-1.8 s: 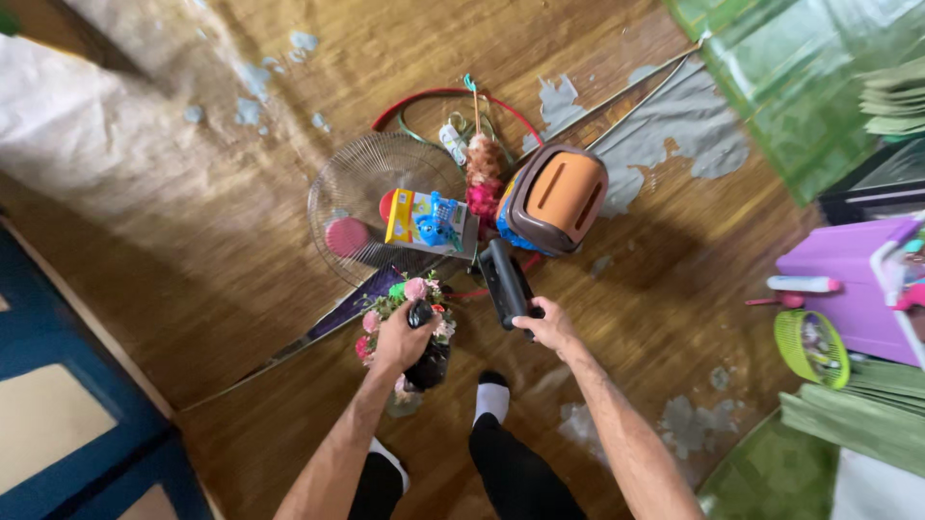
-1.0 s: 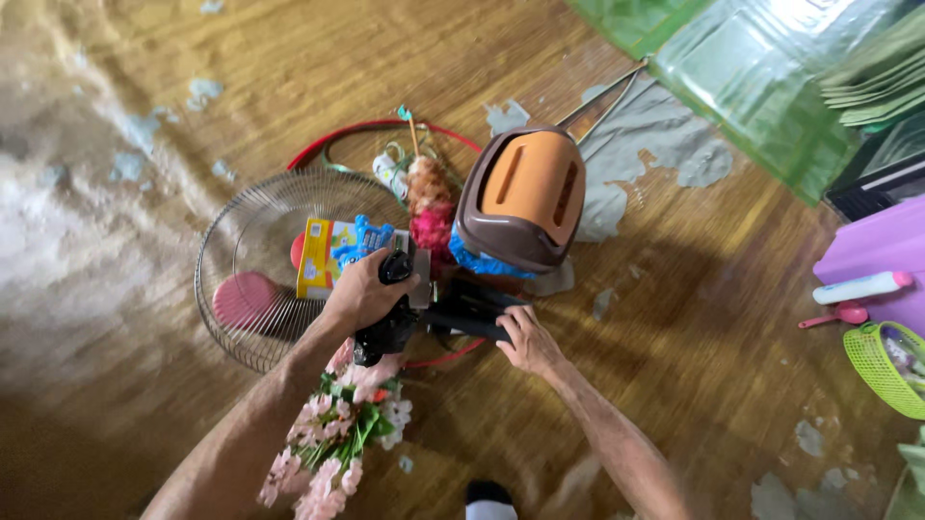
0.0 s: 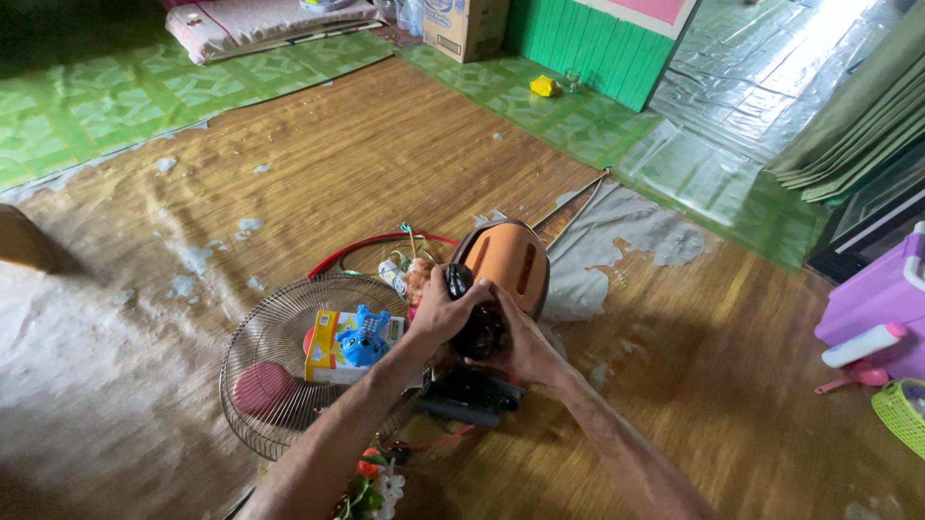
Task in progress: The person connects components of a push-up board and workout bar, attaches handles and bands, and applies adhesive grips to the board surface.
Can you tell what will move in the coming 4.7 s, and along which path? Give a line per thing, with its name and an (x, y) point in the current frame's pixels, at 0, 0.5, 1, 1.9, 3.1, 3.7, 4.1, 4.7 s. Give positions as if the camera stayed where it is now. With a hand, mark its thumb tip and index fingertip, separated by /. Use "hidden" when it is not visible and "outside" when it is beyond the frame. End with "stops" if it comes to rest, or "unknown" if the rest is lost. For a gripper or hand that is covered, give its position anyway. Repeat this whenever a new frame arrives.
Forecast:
crumpled black plastic bag: (476, 316) (468, 259) (447, 242) hidden hidden hidden hidden hidden
orange trash bin swing lid: (507, 261) (507, 261) (498, 225) (505, 231) (485, 305) (488, 281) hidden hidden
left hand: (485, 285)/(453, 273) (468, 261)/(434, 236) (452, 282)/(427, 229) (450, 295)/(442, 262) (412, 366)/(406, 342) (293, 330)/(285, 286) (71, 326)/(39, 282) unknown
right hand: (468, 360)/(489, 279) (486, 263)/(478, 244) (447, 221)/(452, 215) (448, 263)/(441, 260) (439, 335)/(430, 339) (344, 268)/(326, 237) (118, 261)/(60, 194) unknown

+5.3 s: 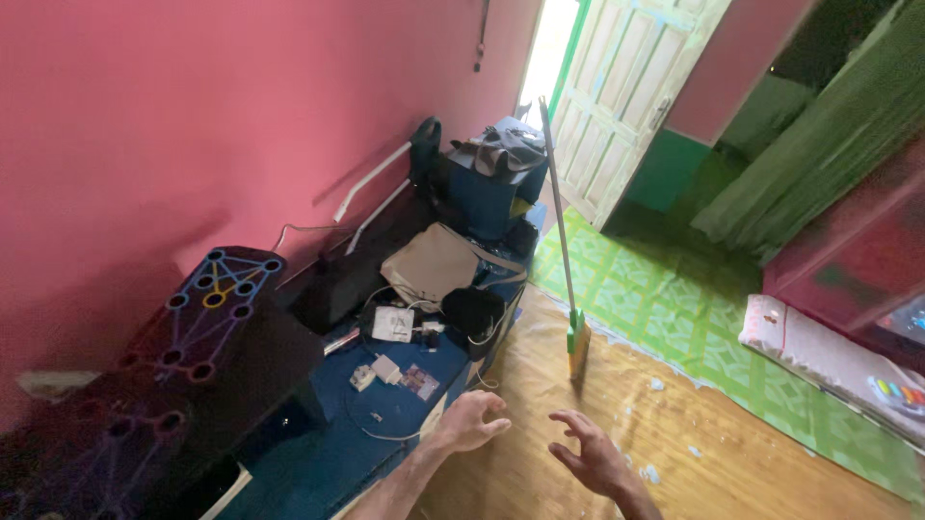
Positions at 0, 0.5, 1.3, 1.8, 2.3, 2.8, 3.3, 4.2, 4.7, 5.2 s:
black drawstring bag: (344, 282) (344, 282) (344, 282) (344, 282) (378, 270) (394, 229) (419, 218) (412, 196) (413, 186) (441, 171)
left hand: (507, 423)/(500, 407) (460, 356)/(452, 346) (378, 303)/(366, 302) (354, 306)/(333, 291) (346, 291)/(340, 294) (372, 232)/(367, 236) (409, 204)/(402, 207) (408, 194)/(389, 184) (400, 167)/(392, 161) (432, 145)/(422, 142)
right hand: (550, 447)/(551, 412) (502, 373)/(502, 348) (437, 300)/(434, 288) (408, 301)/(406, 292) (402, 305)/(401, 297) (393, 264)/(396, 267) (421, 234)/(398, 266) (426, 197)/(410, 201) (425, 196)/(414, 197) (452, 179)/(443, 177)

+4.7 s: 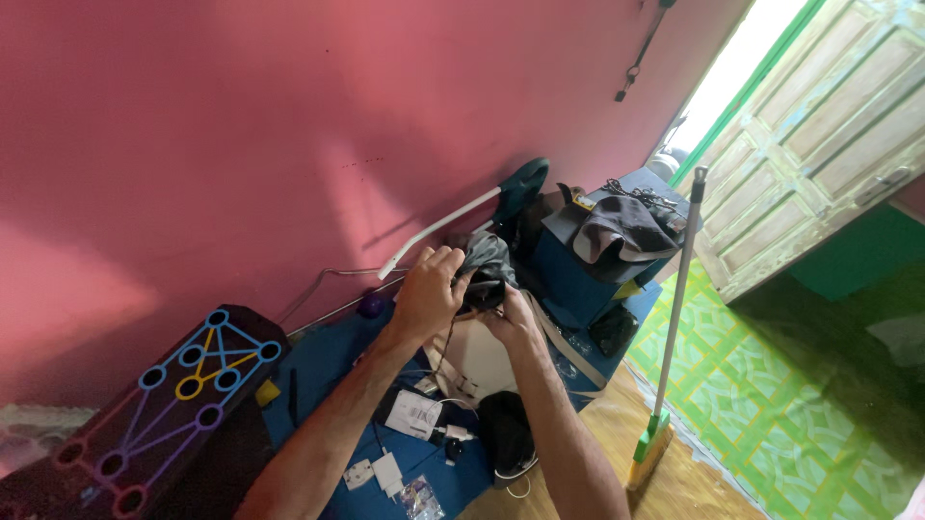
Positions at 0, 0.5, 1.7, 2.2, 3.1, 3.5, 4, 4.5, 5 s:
black drawstring bag: (486, 270) (532, 263) (764, 352) (778, 417) (807, 432) (851, 406) (868, 349) (862, 283) (833, 228)
left hand: (468, 276)/(459, 266) (520, 261)/(507, 254) (764, 334)/(753, 321) (791, 377)/(775, 371) (802, 398)/(783, 394) (845, 375)/(822, 369) (866, 338)/(842, 334) (854, 278)/(835, 277) (820, 224)/(800, 226)
right hand: (498, 277)/(485, 276) (538, 268)/(528, 263) (731, 355)/(717, 349) (753, 420)/(738, 415) (790, 454)/(785, 449) (834, 426)/(855, 396) (856, 359)/(872, 347) (859, 285)/(849, 290) (820, 231)/(806, 234)

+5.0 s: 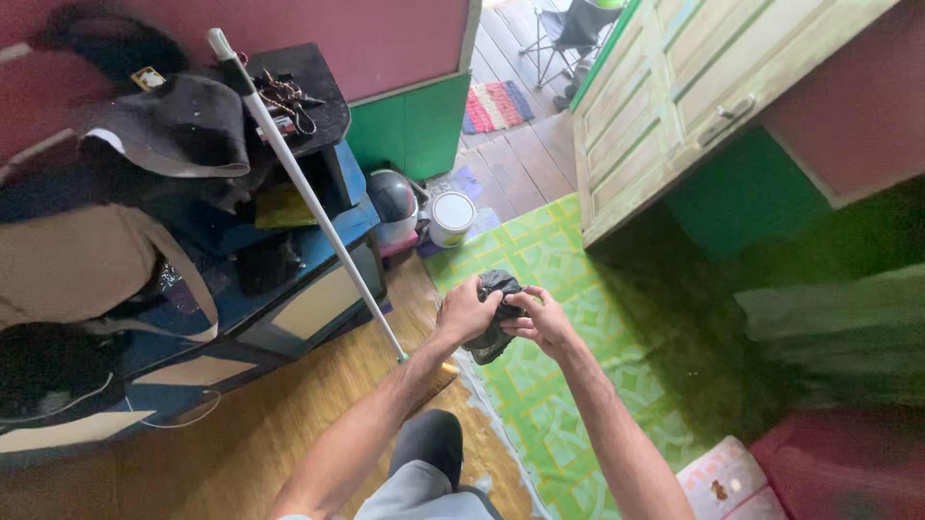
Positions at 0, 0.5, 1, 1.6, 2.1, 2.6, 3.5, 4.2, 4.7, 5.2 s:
black drawstring bag: (494, 313) (470, 263) (422, 216) (390, 190) (365, 187) (354, 185) (395, 206) stops
left hand: (499, 293)/(483, 285) (476, 230)/(456, 229) (414, 196)/(399, 196) (383, 166)/(369, 164) (362, 164)/(350, 162) (370, 166)/(344, 152) (401, 117)/(383, 111) (435, 59)/(424, 67) (391, 175)/(383, 183) (287, 369)/(281, 382)
right hand: (515, 297)/(522, 288) (486, 230)/(485, 230) (432, 198)/(424, 206) (396, 174)/(389, 181) (373, 164)/(368, 174) (376, 179)/(359, 174) (355, 86)/(343, 85) (376, 14)/(366, 24) (377, 78)/(375, 96) (287, 255)/(283, 262)

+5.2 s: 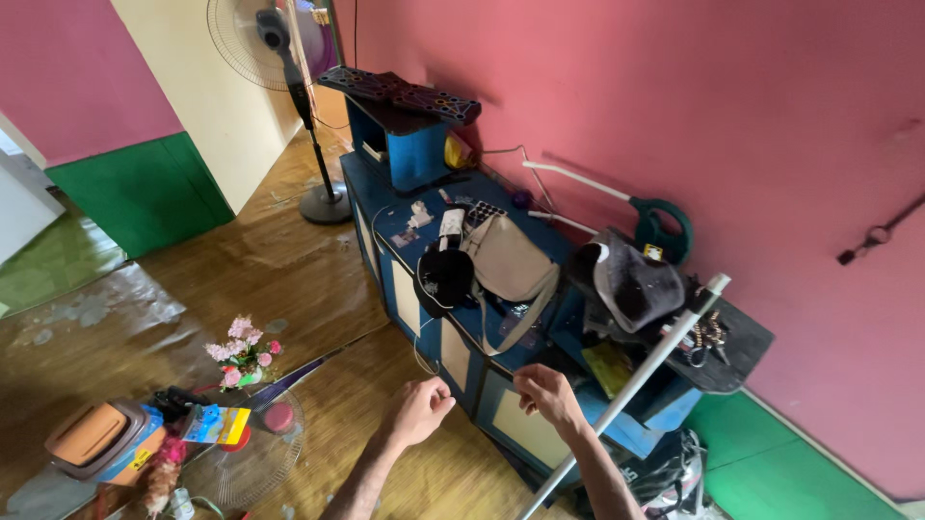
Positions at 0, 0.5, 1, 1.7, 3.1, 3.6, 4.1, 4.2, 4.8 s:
white sheet of black adhesive pads: (484, 214) (484, 214) (484, 214) (484, 214) (492, 183) (449, 114) (384, 76) (371, 76) (339, 120)
left hand: (452, 399)/(445, 399) (412, 328)/(406, 326) (411, 251)/(407, 250) (434, 218)/(434, 214) (456, 193)/(454, 192) (438, 121)/(445, 127) (370, 89)/(375, 93) (357, 89)/(362, 94) (323, 128)/(324, 125)
right hand: (519, 378)/(516, 378) (464, 299)/(463, 304) (460, 238)/(460, 240) (490, 218)/(493, 216) (502, 182)/(507, 184) (466, 116)/(467, 111) (394, 92)/(388, 80) (383, 91)/(376, 78) (354, 118)/(365, 115)

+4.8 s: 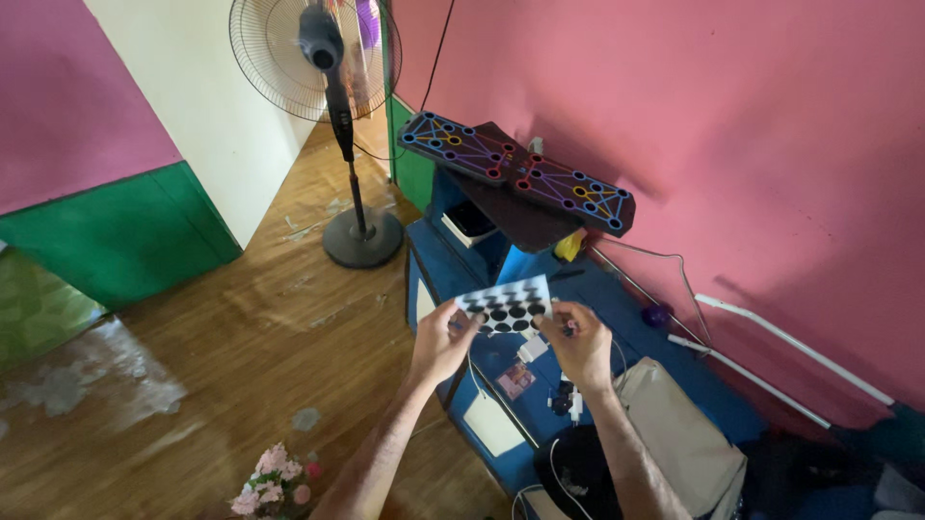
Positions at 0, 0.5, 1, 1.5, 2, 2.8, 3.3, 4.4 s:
white sheet of black adhesive pads: (504, 306) (516, 299) (522, 235) (517, 189) (516, 184) (525, 206) (531, 205) (536, 212)
left hand: (479, 320)/(477, 309) (503, 309)/(495, 284) (510, 228)/(498, 206) (502, 168)/(492, 148) (496, 157)/(492, 133) (503, 180)/(515, 162) (506, 172)/(514, 159) (522, 177)/(527, 171)
right hand: (539, 318)/(552, 308) (548, 310)/(556, 307) (553, 229)/(557, 231) (539, 177)/(541, 179) (530, 168)/(540, 167) (525, 176)/(535, 168) (528, 174)/(534, 169) (537, 187)/(543, 178)

